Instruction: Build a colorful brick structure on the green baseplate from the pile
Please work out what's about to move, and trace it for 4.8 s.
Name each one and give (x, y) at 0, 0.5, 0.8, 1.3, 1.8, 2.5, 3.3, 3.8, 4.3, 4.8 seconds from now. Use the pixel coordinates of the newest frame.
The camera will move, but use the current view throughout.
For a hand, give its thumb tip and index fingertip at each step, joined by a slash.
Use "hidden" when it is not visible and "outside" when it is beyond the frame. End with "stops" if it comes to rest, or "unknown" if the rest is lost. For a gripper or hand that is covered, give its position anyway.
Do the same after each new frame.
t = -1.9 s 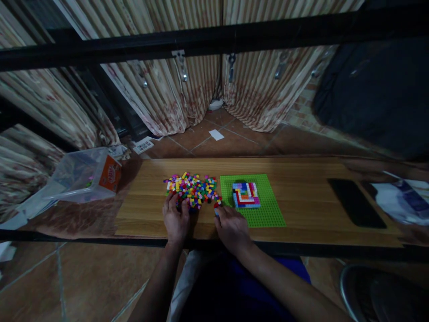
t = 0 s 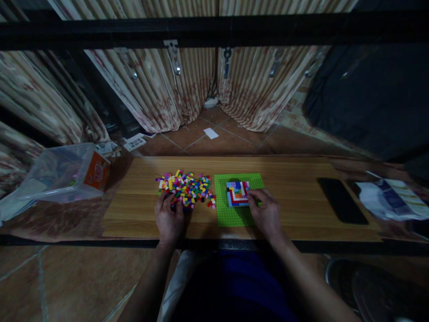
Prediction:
small blue-violet brick: hidden hidden hidden hidden hidden hidden hidden hidden (188, 213) (251, 196)
left hand: (180, 201)/(176, 195) (180, 201)/(176, 196) (180, 201)/(177, 196) (180, 201)/(177, 196) (180, 201)/(177, 195) (180, 201)/(177, 195) (179, 202)/(176, 196) (165, 205)/(167, 196) (162, 205)/(165, 196) (166, 203)/(167, 195)
right hand: (251, 196)/(246, 193) (251, 196)/(247, 191) (250, 196)/(244, 192) (253, 193)/(253, 190) (251, 191)/(251, 189) (247, 191)/(248, 190) (227, 211)/(222, 208) (192, 216)/(187, 216) (189, 213)/(186, 214) (251, 197)/(251, 197)

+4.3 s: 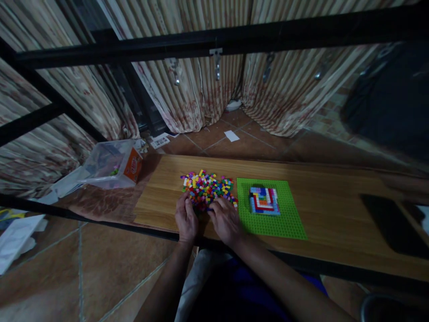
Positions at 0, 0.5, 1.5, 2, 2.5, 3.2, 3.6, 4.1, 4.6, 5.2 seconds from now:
green baseplate with brick structure: (269, 207) (269, 207) (269, 207) (269, 207) (267, 205) (284, 202) (278, 197) (269, 200) stops
small blue-violet brick: (210, 211) (279, 203) (280, 198) (277, 197) hidden hidden hidden hidden hidden hidden
left hand: (187, 200)/(189, 192) (191, 199)/(191, 192) (194, 199)/(193, 193) (194, 199)/(193, 193) (195, 199)/(194, 193) (195, 199)/(194, 193) (196, 199)/(195, 193) (197, 199)/(196, 193) (192, 200)/(194, 193) (193, 200)/(194, 193)
right hand: (211, 211)/(208, 212) (279, 204)/(278, 204) (282, 199)/(279, 197) (278, 195)/(275, 197) (280, 195)/(274, 197) (285, 194)/(282, 183) (281, 195)/(267, 182) (271, 197)/(260, 183) (230, 206)/(225, 204) (225, 199)/(224, 201)

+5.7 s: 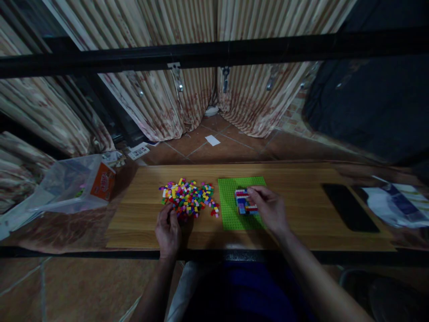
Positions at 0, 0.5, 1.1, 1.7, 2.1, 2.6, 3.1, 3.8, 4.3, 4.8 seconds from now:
small dark brick: (247, 191) (269, 191) (246, 196) (253, 192) stops
right hand: (248, 191)/(246, 191) (270, 187)/(267, 191) (249, 201)/(246, 195) (257, 195)/(252, 194) (257, 195)/(254, 195) (253, 195)/(251, 195) (253, 195)/(252, 195) (255, 197)/(251, 194) (255, 197)/(250, 194) (254, 198)/(250, 190)

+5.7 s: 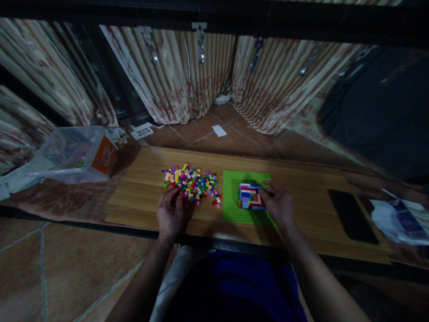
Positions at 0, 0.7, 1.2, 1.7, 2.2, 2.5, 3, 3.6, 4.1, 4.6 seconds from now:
yellow brick: hidden hidden hidden hidden hidden (190, 172) (197, 175) (194, 197) (213, 207) (224, 215)
left hand: (180, 196)/(180, 190) (180, 196)/(180, 190) (172, 198)/(175, 190) (172, 199)/(175, 191) (172, 199)/(176, 191) (173, 198)/(176, 191) (173, 198)/(175, 191) (193, 200)/(198, 201) (213, 210)/(214, 215) (225, 218)/(223, 224)
right hand: (260, 189)/(262, 183) (260, 188)/(260, 184) (219, 192)/(214, 190) (200, 170)/(198, 169) (186, 170)/(183, 171) (190, 173)/(186, 172) (200, 176)/(195, 173) (196, 200)/(195, 196) (211, 210)/(211, 210) (222, 218)/(220, 219)

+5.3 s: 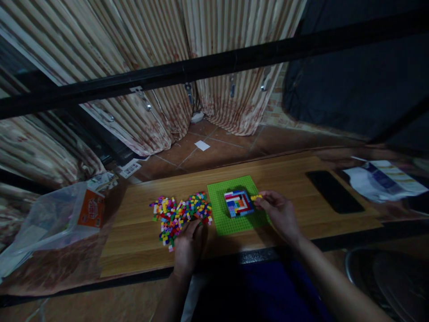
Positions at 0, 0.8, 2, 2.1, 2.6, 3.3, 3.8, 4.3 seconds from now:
yellow brick: (256, 198) (243, 199) stops
right hand: (256, 199)/(258, 197) (241, 202)/(245, 201) (244, 202)/(245, 201) (245, 200)/(245, 199) (243, 201)/(243, 198) (246, 193)/(246, 193) stops

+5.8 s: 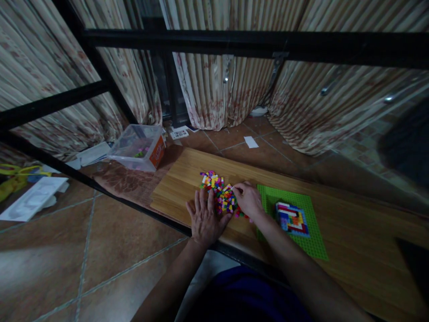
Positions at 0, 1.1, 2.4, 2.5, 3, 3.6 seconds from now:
small blue brick: hidden hidden hidden hidden (243, 201) (227, 220)
left hand: (230, 214)/(213, 191) (262, 221)/(262, 217) (230, 225)/(234, 215) (228, 226)/(232, 215) (209, 225)/(210, 213) (228, 225)/(229, 219)
right hand: (234, 188)/(232, 190) (270, 222)/(257, 216) (249, 216)/(244, 212) (250, 214)/(245, 211) (245, 200)/(243, 198) (232, 221)/(227, 216)

